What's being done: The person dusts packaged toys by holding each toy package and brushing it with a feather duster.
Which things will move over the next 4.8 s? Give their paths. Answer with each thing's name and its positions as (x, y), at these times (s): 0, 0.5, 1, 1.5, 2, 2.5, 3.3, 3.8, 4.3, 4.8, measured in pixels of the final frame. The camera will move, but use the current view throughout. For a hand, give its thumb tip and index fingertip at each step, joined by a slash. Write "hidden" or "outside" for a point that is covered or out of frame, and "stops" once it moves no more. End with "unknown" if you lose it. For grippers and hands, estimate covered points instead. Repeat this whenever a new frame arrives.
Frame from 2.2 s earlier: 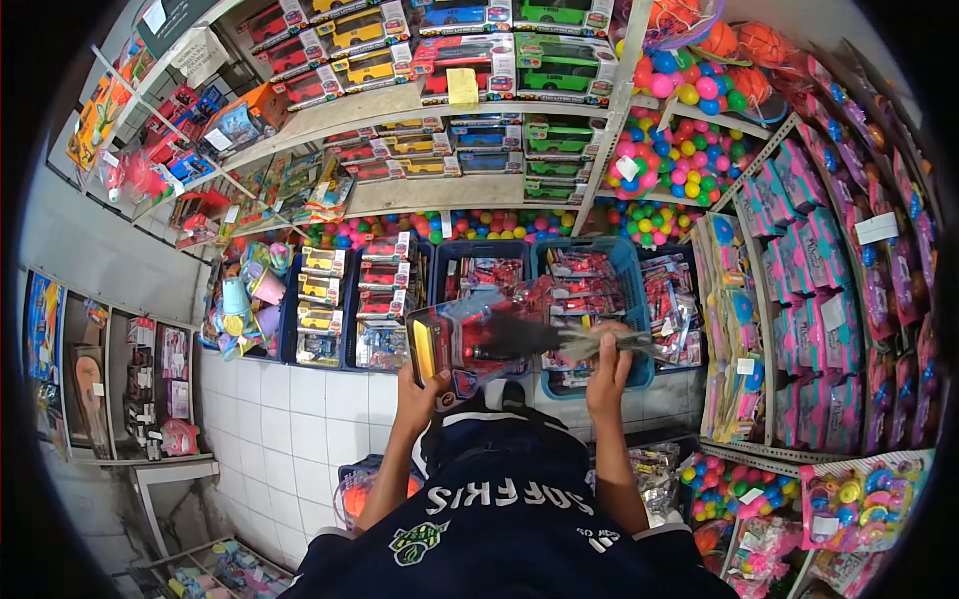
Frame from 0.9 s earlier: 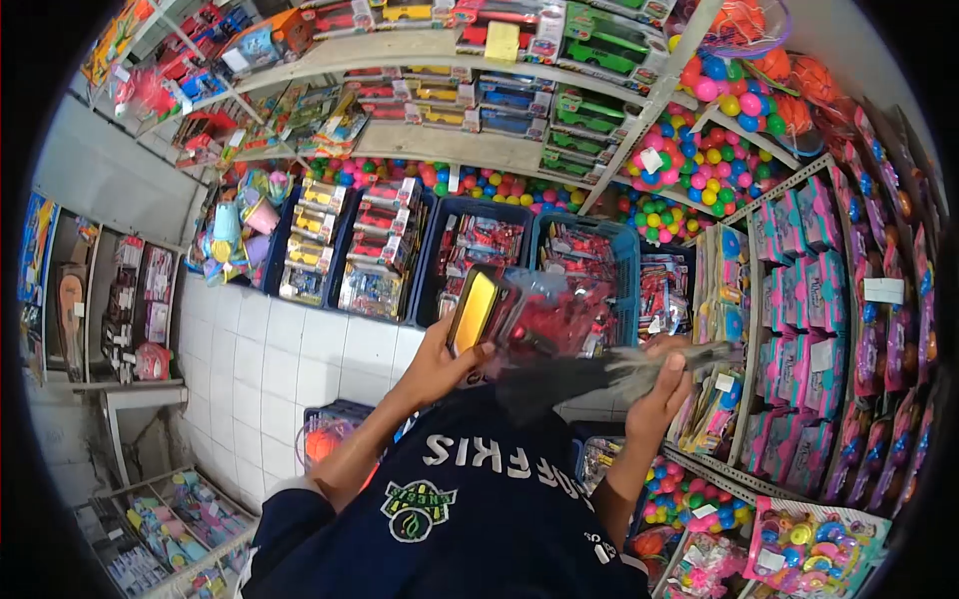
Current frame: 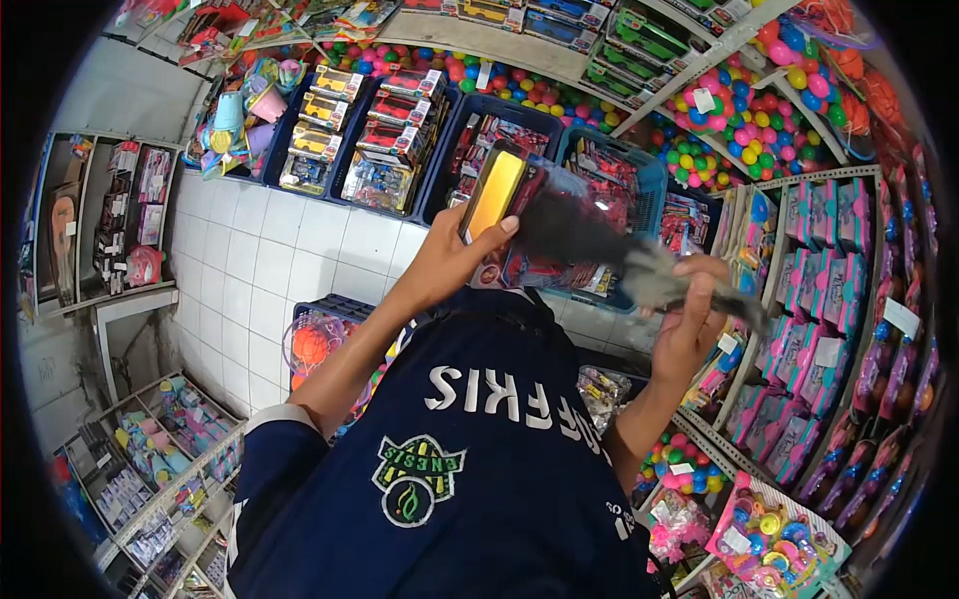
red toy blister pack: (542, 210) (543, 218) (469, 207) (351, 171) (262, 168) (252, 182) (244, 196) (240, 193) (251, 191) (343, 194)
black feather duster: (629, 262) (634, 237) (538, 179) (405, 100) (342, 114) (285, 131) (295, 157) (274, 155) (313, 137) hidden
left hand: (514, 224)/(503, 236) (508, 212)/(506, 221) (428, 201)/(436, 195) (321, 191)/(333, 192) (244, 189)/(255, 189) (233, 207)/(242, 202) (224, 221)/(236, 215) (221, 217)/(231, 212) (234, 212)/(244, 208) (236, 214)/(264, 180)
right hand: (708, 277)/(678, 273) (683, 261)/(667, 252) (604, 175)/(582, 170) (447, 70)/(446, 80) (347, 106)/(358, 112) (292, 130)/(302, 133) (308, 151)/(316, 157) (284, 151)/(291, 154) (321, 148)/(332, 144) (458, 193)/(464, 190)

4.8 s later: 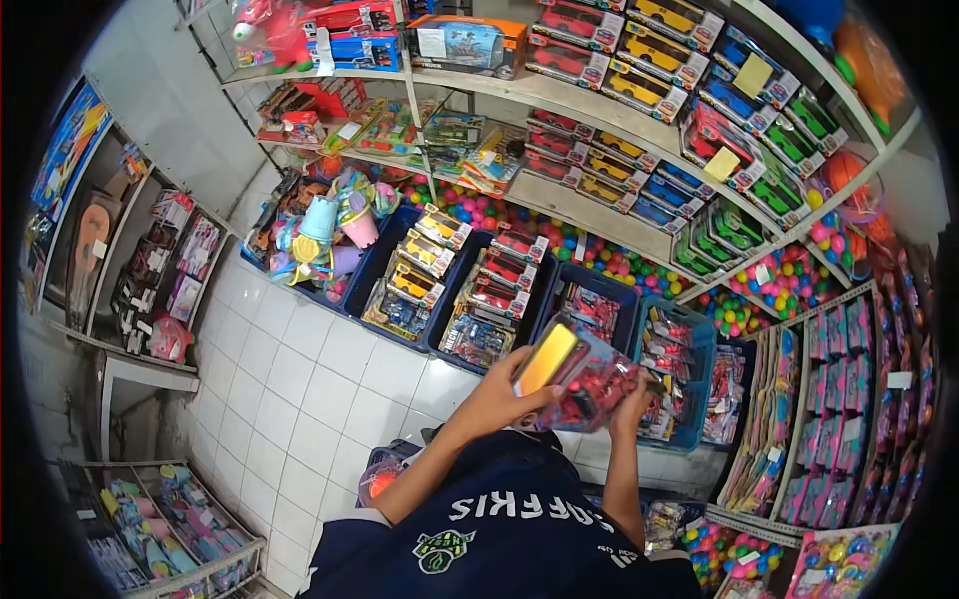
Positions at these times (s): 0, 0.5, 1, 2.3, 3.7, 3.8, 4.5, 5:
red toy blister pack: (580, 374) (680, 475) hidden hidden hidden hidden hidden hidden
black feather duster: hidden hidden hidden hidden (714, 393) (714, 397) (696, 402) (672, 404)
right hand: (644, 374)/(638, 370) (546, 400)/(571, 395) (799, 308)/(823, 290) (786, 405)/(797, 399) (741, 444)/(742, 441) (736, 443)/(737, 441) (720, 460)/(716, 457) (700, 465)/(694, 463)

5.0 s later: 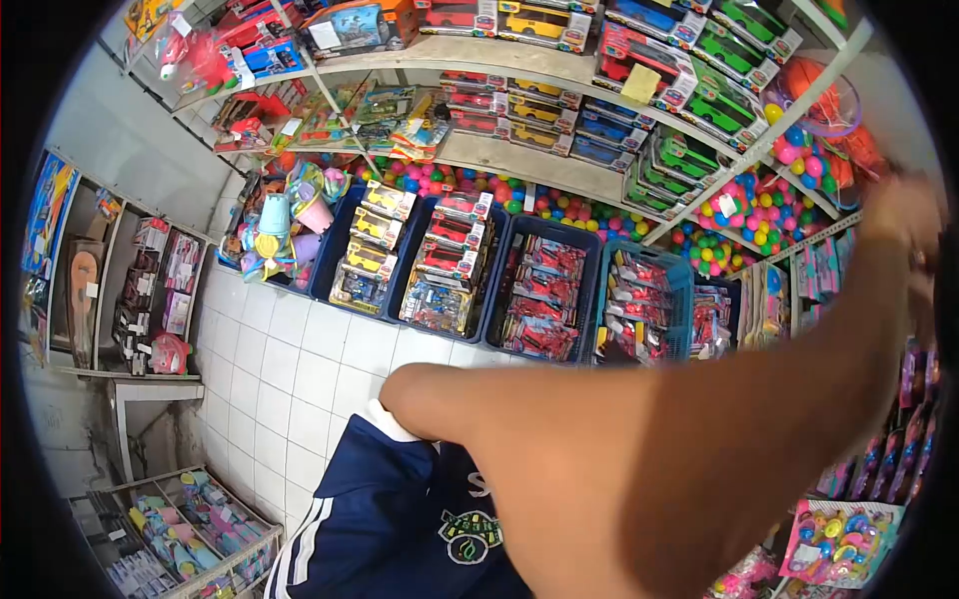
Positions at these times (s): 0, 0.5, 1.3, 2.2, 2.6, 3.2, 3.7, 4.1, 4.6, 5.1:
red toy blister pack: hidden hidden (599, 427) (495, 346) (462, 332) (437, 325) (442, 327) (457, 348) (461, 361) (464, 345)
black feather duster: (616, 356) (585, 360) (598, 375) (667, 352) (557, 344) (554, 334) (555, 329) (533, 341) (531, 347) (570, 351)
right hand: (654, 426)/(645, 423) (628, 427)/(616, 423) (608, 447)/(602, 444) (694, 374)/(688, 354) (605, 362)/(590, 352) (600, 346)/(592, 336) (602, 342)/(596, 337) (579, 352)/(572, 346) (574, 355)/(566, 353) (594, 356)/(593, 362)

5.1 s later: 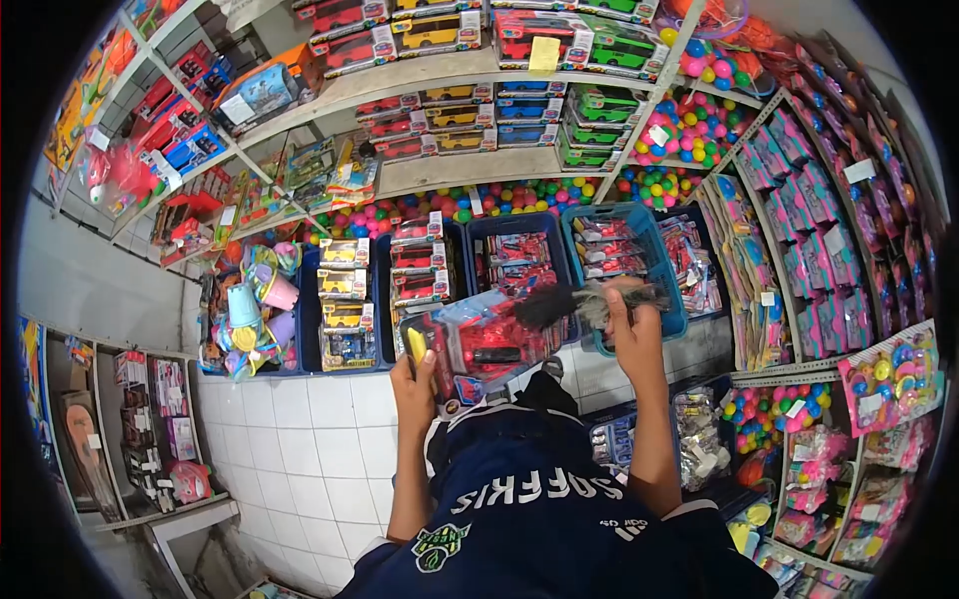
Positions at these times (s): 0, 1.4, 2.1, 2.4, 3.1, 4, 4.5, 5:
red toy blister pack: (479, 341) (493, 350) (509, 369) (505, 370) (505, 362) (506, 359) (501, 362) (493, 354)
black feather duster: (581, 302) (607, 356) (591, 342) (585, 348) (598, 345) (593, 341) (591, 334) (551, 380)
left hand: (429, 353)/(432, 357) (425, 354)/(439, 363) (463, 362)/(466, 375) (461, 363)/(465, 371) (457, 357)/(455, 372) stops
right hand: (606, 296)/(606, 305) (636, 320)/(628, 325) (617, 334)/(612, 330) (613, 338)/(610, 335) (619, 343)/(617, 340) (616, 339)/(613, 339) (619, 334)/(615, 334) (577, 360)/(569, 363)

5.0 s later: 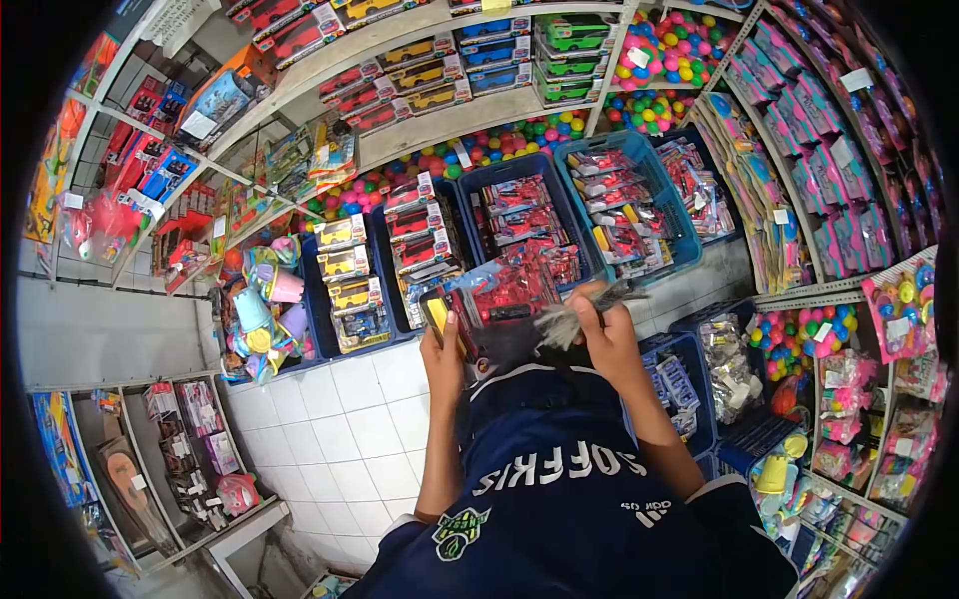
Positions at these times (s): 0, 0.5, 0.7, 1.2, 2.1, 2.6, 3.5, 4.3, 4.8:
red toy blister pack: (491, 307) (488, 303) (486, 308) (495, 302) (540, 284) (577, 260) (664, 229) (688, 200) (696, 200)
black feather duster: (551, 326) (556, 319) (553, 304) (594, 293) (656, 269) (685, 253) (717, 203) (721, 205) (729, 206)
left hand: (450, 316)/(457, 325) (455, 317)/(455, 309) (459, 317)/(458, 311) (443, 315)/(461, 303) (465, 282)/(488, 276) (502, 257)/(515, 254) (629, 230)/(613, 218) (674, 211)/(657, 195) (685, 216)/(674, 214)
right hand: (577, 301)/(570, 305) (595, 300)/(583, 303) (603, 295)/(587, 298) (638, 288)/(621, 296) (697, 280)/(682, 292) (720, 260)/(707, 263) (744, 199)/(734, 209) (751, 206)/(739, 213) (751, 179)/(738, 191)

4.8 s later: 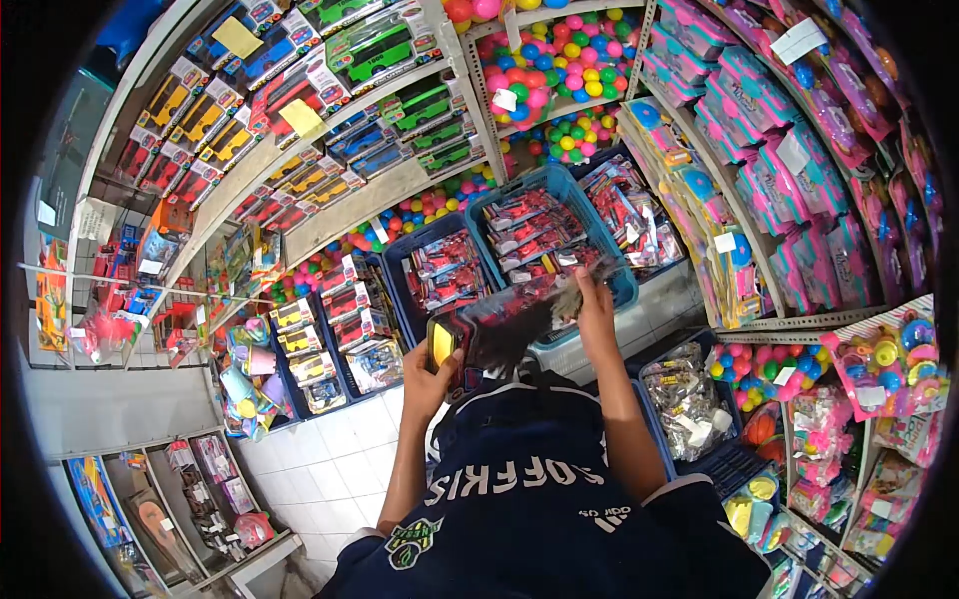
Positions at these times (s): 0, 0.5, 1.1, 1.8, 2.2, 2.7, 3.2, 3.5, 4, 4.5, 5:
red toy blister pack: (487, 325) (474, 323) (443, 338) (385, 354) (350, 370) (335, 389) (334, 397) (340, 403) (351, 412) stops
black feather duster: (548, 314) (547, 313) (549, 294) (464, 298) (422, 323) (389, 354) (375, 374) (391, 378) (403, 400) stops
left hand: (459, 355)/(453, 350) (446, 352)/(438, 358) (409, 361)/(405, 367) (364, 377)/(363, 381) (337, 388)/(337, 394) (321, 403)/(322, 406) (323, 410)/(322, 417) (330, 415)/(329, 420) (349, 421)/(349, 417) stops
right hand: (584, 270)/(573, 285) (584, 276)/(574, 291) (581, 264)/(578, 277) (498, 299)/(494, 296) (450, 339)/(453, 329) (421, 367)/(415, 360) (400, 382)/(399, 380) (416, 388)/(417, 382) (428, 410)/(429, 401) stops

